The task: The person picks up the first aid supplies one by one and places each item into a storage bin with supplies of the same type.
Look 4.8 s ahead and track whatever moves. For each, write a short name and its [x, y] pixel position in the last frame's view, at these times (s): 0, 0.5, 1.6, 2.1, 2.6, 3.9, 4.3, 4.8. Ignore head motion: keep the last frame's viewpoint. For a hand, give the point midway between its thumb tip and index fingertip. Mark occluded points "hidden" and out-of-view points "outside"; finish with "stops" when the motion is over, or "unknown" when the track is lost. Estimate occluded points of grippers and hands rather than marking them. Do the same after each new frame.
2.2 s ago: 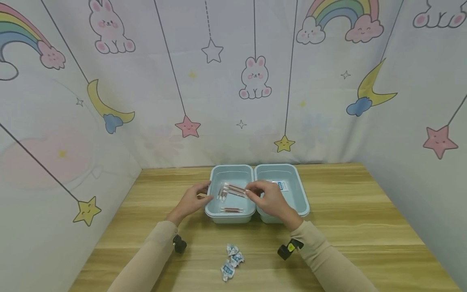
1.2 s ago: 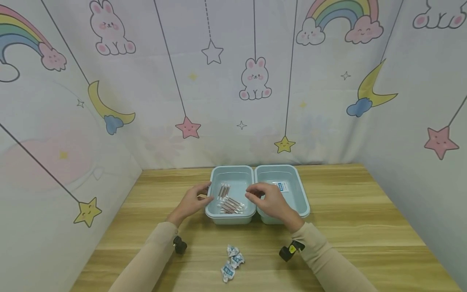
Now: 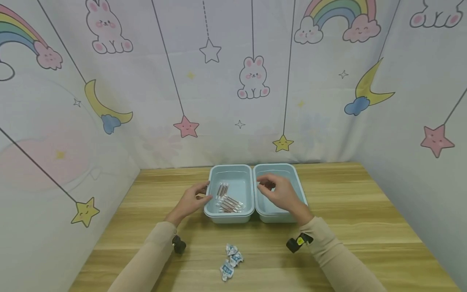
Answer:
left hand: [208, 187] [208, 187] [208, 187] [207, 187] [207, 188] [207, 188] [207, 188] [197, 189]
right hand: [253, 182] [268, 178] [282, 175] [286, 176] [289, 178] [294, 183] stops

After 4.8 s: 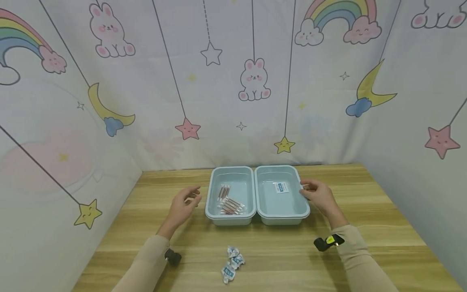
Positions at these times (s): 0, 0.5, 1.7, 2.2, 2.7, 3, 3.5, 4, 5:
crumpled white and blue alcohol wipe packet: [233, 252] [233, 252] [233, 252] [233, 252] [234, 252] [233, 252] [231, 252] [232, 251] [237, 236]
left hand: [198, 190] [204, 209] [224, 237] [230, 241] [231, 246] [230, 249] [227, 250] [228, 249] [234, 235]

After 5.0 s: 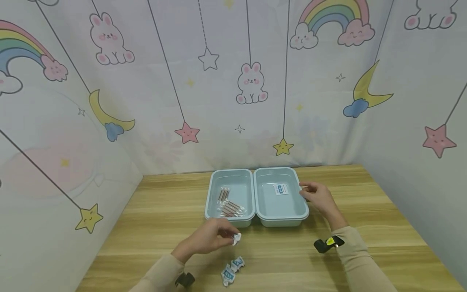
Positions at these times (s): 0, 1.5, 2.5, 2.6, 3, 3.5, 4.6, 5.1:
crumpled white and blue alcohol wipe packet: [236, 238] [243, 222] [245, 204] [245, 202] [247, 196] [248, 193] [250, 190] [252, 191]
left hand: [233, 237] [240, 221] [241, 205] [241, 203] [243, 198] [244, 194] [246, 191] [248, 192]

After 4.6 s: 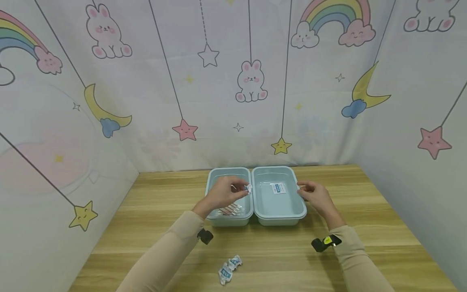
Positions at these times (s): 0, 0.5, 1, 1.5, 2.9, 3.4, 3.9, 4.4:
crumpled white and blue alcohol wipe packet: [249, 188] [251, 189] [253, 193] [255, 195] [269, 210] stops
left hand: [244, 189] [246, 190] [248, 193] [250, 195] [253, 199] [252, 199] [248, 202] [243, 211]

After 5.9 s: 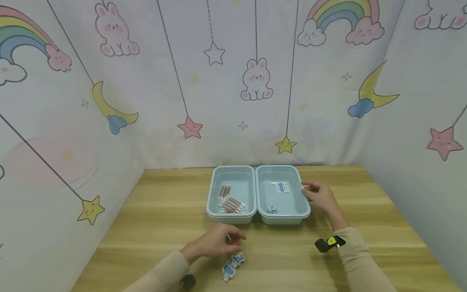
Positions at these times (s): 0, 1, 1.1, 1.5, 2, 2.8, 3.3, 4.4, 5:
crumpled white and blue alcohol wipe packet: [238, 259] [240, 259] [240, 259] [241, 260] [241, 262] [241, 261] [243, 257] [249, 241] [255, 234]
left hand: [239, 242] [238, 259] [238, 258] [239, 259] [239, 260] [238, 258] [240, 252] [246, 239] [253, 232]

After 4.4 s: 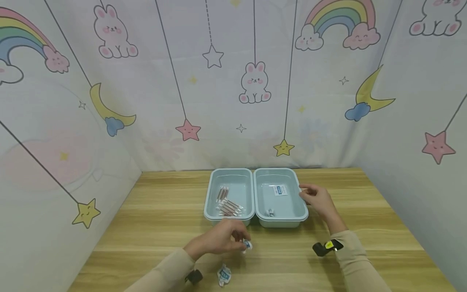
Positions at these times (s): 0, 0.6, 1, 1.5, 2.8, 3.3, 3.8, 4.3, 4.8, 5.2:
crumpled white and blue alcohol wipe packet: [247, 245] [253, 238] [255, 229] [257, 220] [258, 207] [258, 202] [259, 199] stops
left hand: [244, 243] [251, 235] [252, 227] [253, 217] [253, 205] [253, 201] [254, 199] [254, 198] stops

